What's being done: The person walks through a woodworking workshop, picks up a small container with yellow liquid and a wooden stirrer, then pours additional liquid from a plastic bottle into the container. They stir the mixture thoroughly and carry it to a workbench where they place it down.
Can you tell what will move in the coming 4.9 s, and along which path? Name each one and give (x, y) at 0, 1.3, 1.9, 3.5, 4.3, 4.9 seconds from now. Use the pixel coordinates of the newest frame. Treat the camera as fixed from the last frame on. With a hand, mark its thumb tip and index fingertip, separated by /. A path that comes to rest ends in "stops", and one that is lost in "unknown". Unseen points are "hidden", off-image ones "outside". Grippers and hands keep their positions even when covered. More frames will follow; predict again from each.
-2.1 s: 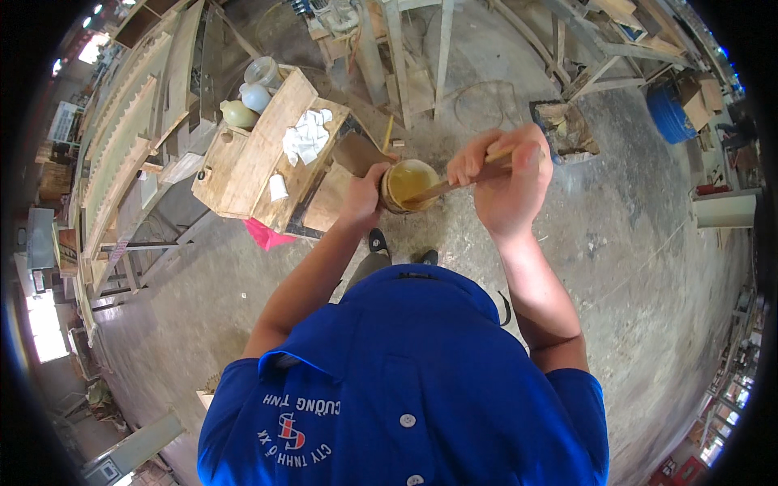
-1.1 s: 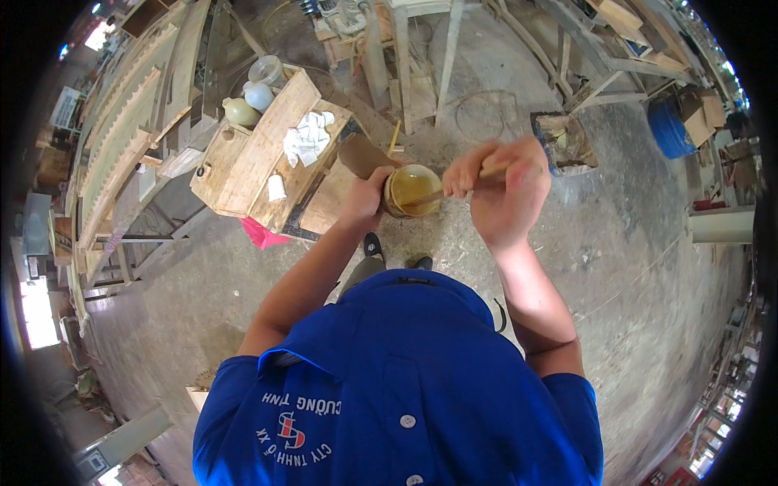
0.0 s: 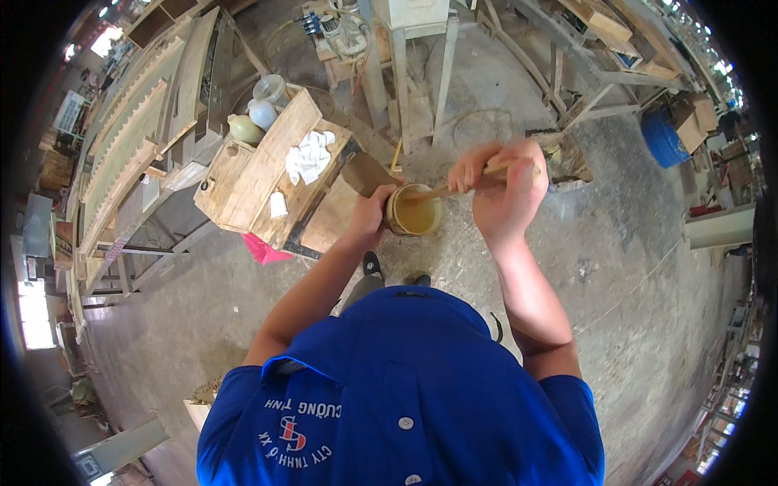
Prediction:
small cup of yellow glue: (415, 209) (392, 213) (386, 217) (397, 210) (402, 212) (403, 218)
wide flat wooden stirrer: (462, 185) (474, 196) (465, 196) (465, 196) (457, 183) (461, 179)
left hand: (392, 189)/(401, 185) (378, 195)/(389, 193) (376, 191)/(388, 192) (379, 191)/(388, 188) (380, 189)/(392, 188) (386, 195)/(396, 194)
right hand: (525, 168)/(498, 169) (503, 156)/(486, 166) (480, 164)/(466, 175) (502, 176)/(479, 183) (509, 155)/(486, 164) (498, 150)/(476, 156)

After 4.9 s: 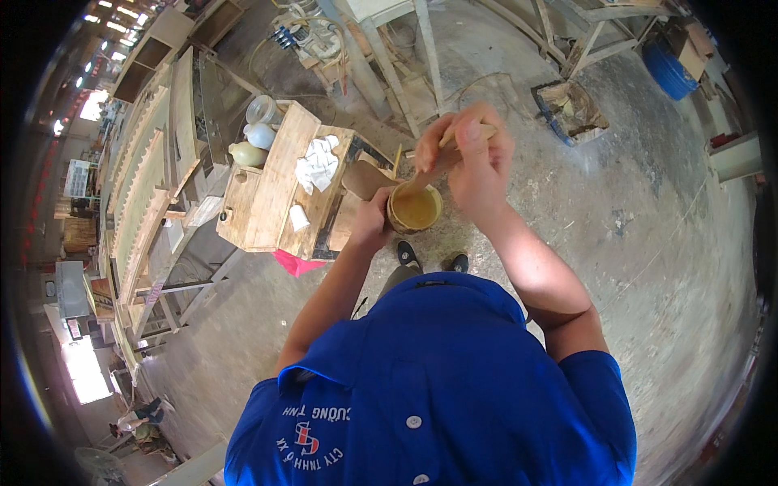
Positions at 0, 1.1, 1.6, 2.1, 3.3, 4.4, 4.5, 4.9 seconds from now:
small cup of yellow glue: (415, 208) (411, 207) (409, 227) (336, 217) (249, 258) (264, 232) (264, 234) (267, 227)
wide flat wooden stirrer: (440, 164) (428, 174) (381, 172) (325, 192) (179, 269) (198, 219) stops
thin yellow stick: (397, 160) (379, 153) hidden hidden hidden hidden hidden hidden
flat brown wooden scraper: (365, 180) (353, 181) (371, 185) (296, 236) (232, 291) (247, 275) (250, 277) (250, 270)
left hand: (391, 190)/(402, 186) (381, 188)/(390, 183) (389, 200)/(401, 202) (311, 222)/(312, 220) (233, 273)/(235, 266) (247, 253)/(241, 256) (249, 253)/(241, 257) (250, 247)/(248, 244)
right hand: (470, 124)/(453, 134) (456, 143)/(442, 148) (408, 128)/(397, 152) (332, 129)/(333, 144) (158, 236)/(168, 243) (170, 180)/(187, 198) stops

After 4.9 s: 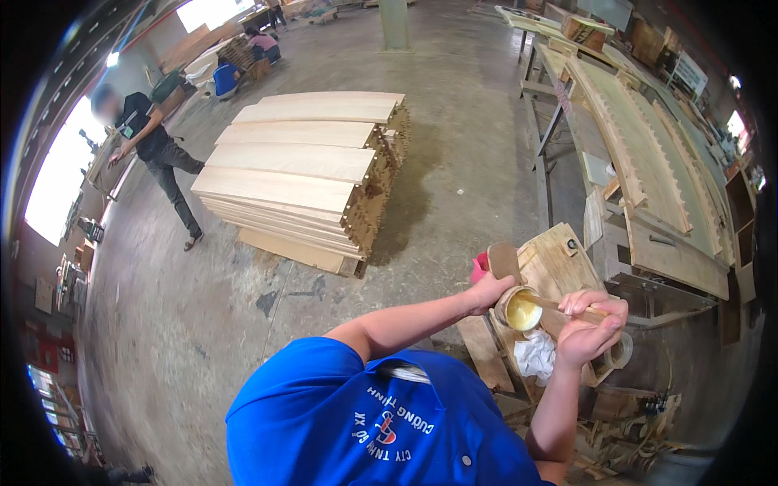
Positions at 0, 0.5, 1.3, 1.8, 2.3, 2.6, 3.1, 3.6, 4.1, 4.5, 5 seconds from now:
small cup of yellow glue: (520, 309) (517, 299) (524, 297) (506, 320) (513, 300) (502, 281) (497, 301) (490, 314) (493, 294) (491, 291) (497, 282)
wide flat wooden stirrer: (559, 312) (559, 313) (581, 306) (564, 321) (566, 310) (555, 308) (529, 318) (525, 315) (515, 340) (530, 318) (522, 315)
thin yellow stick: hidden hidden (516, 236) (514, 241) (512, 246) (491, 219) (492, 238) (498, 234) (503, 230) (490, 246) (492, 241)
flat brown wooden scraper: (503, 260) (496, 254) (491, 256) (514, 275) (491, 256) (479, 244) (480, 263) (490, 268) (482, 262) (466, 254) (469, 248)
left hand: (519, 281)/(525, 276) (514, 271)/(519, 256) (511, 270)/(518, 266) (520, 300)/(522, 299) (507, 273)/(512, 272) (489, 256)/(490, 252) (488, 275)/(485, 275) (497, 285)/(494, 286) (489, 272)/(493, 270) (484, 269)/(488, 267) (489, 260)/(493, 259)
right hand: (618, 322)/(596, 306) (613, 322)/(590, 310) (629, 310)/(616, 302) (608, 324)/(580, 320) (622, 311)/(605, 310) (598, 318)/(591, 313) (552, 337)/(546, 327) (552, 334)/(549, 326) (537, 349)/(529, 347) (550, 347)/(546, 341) (535, 362)/(537, 346)

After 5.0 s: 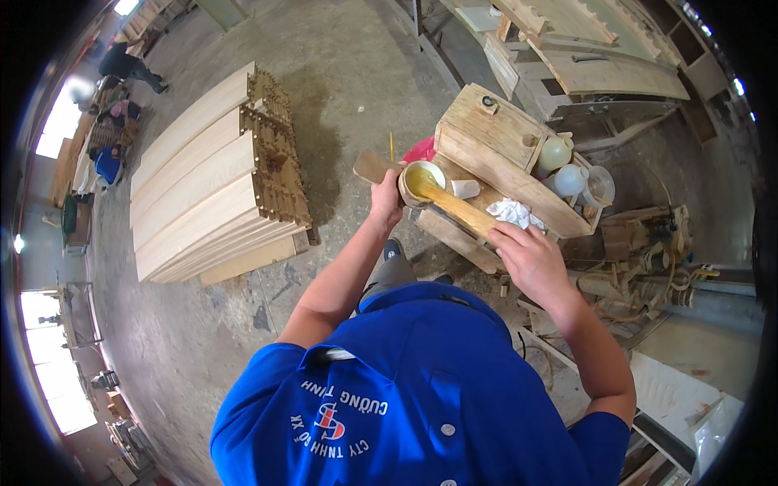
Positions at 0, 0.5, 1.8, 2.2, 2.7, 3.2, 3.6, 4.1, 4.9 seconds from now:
small cup of yellow glue: (422, 183) (414, 186) (381, 196) (383, 194) (391, 196) (387, 199) (385, 191) (379, 199) (380, 199)
wide flat wooden stirrer: (459, 210) (438, 216) (404, 255) (410, 254) (384, 217) (387, 229) (400, 223) (396, 246) (414, 266)
thin yellow stick: (391, 147) (394, 151) (367, 142) (366, 143) (369, 164) (364, 169) (367, 159) (382, 154) (382, 157)
flat brown wooden scraper: (372, 168) (370, 165) (346, 162) (346, 163) (352, 175) (347, 177) (345, 170) (354, 160) (355, 160)
left hand: (399, 168)/(404, 163) (396, 168)/(402, 166) (365, 171)/(374, 167) (366, 171)/(374, 167) (373, 181)/(381, 181) (368, 182)/(375, 182) (367, 175)/(376, 175) (371, 174)/(380, 174) (373, 174)/(384, 174)
right hand: (504, 253)/(496, 236) (490, 269)/(484, 249) (443, 281)/(434, 275) (454, 282)/(443, 276) (420, 275)/(419, 254) (416, 290)/(412, 269) (431, 289)/(431, 271) (436, 279)/(427, 271) (454, 305)/(443, 296)

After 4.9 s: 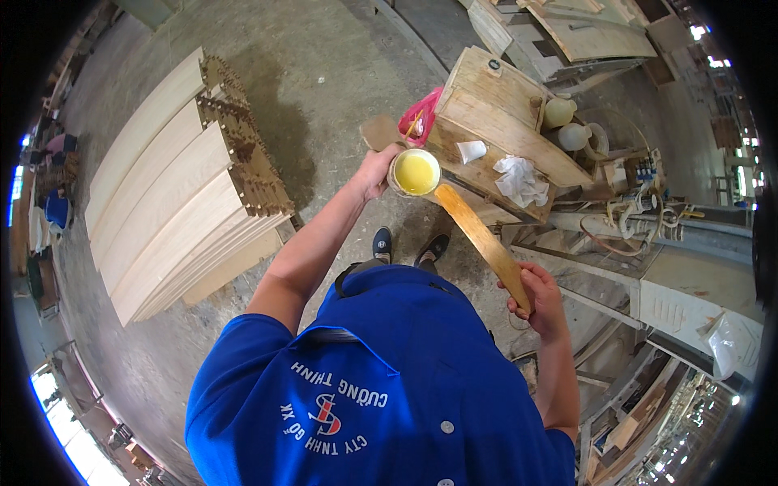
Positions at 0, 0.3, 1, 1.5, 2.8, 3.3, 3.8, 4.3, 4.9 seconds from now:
small cup of yellow glue: (415, 173) (422, 173) (411, 167) (424, 179) (391, 201) (396, 254) (359, 410) (362, 463) outside
wide flat wooden stirrer: (484, 241) (458, 202) (453, 220) (458, 212) (608, 158) (623, 171) hidden hidden hidden
thin yellow stick: (411, 128) (400, 136) (384, 127) (406, 118) hidden (380, 204) (314, 390) (274, 417) outside
flat brown wooden scraper: (379, 132) (379, 140) (367, 140) (388, 134) (340, 192) (352, 249) (327, 423) (378, 473) outside
left hand: (405, 146)/(413, 145) (404, 152)/(407, 152) (392, 148)/(396, 148) (409, 150)/(412, 146) (368, 189)/(369, 187) (371, 246)/(386, 228) (340, 417)/(338, 401) (371, 471)/(359, 465) outside
right hand: (526, 270)/(511, 263) (486, 259)/(485, 240) (486, 275)/(484, 256) (494, 259)/(490, 242) (612, 162)/(612, 162) (462, 167)/(451, 170) (337, 397)/(335, 401) (271, 421)/(265, 416) outside

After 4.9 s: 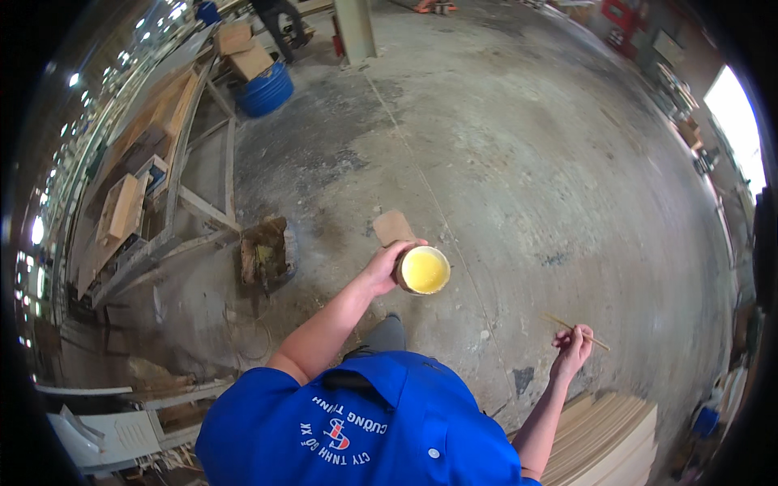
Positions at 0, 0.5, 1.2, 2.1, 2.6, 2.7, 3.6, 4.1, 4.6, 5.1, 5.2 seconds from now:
small cup of yellow glue: (423, 270) (372, 169) (366, 77) (328, 45) (318, 32) (317, 29) (293, 19) (286, 16) (275, 15) (271, 11) (271, 9)
thin yellow stick: (577, 332) (443, 115) (450, 69) (359, 19) (333, 2) (326, 2) outside outside outside stops
flat brown wooden scraper: (394, 228) (343, 140) (342, 89) (303, 47) (299, 31) (299, 28) (281, 19) (275, 15) (264, 16) (263, 10) (263, 8)
left hand: (406, 239)/(423, 241) (358, 150)/(371, 153) (353, 82)/(363, 78) (313, 45)/(318, 45) (307, 31)/(312, 31) (307, 28)/(312, 28) (287, 18)/(290, 19) (281, 14)/(283, 15) (269, 14)/(272, 15) (268, 9)/(270, 10) (267, 7)/(270, 8)
right hand: (581, 325)/(575, 326) (457, 105)/(451, 113) (456, 67)/(451, 71) (365, 15)/(363, 18) (333, 3)/(332, 4) (327, 2)/(325, 3) outside outside outside stops

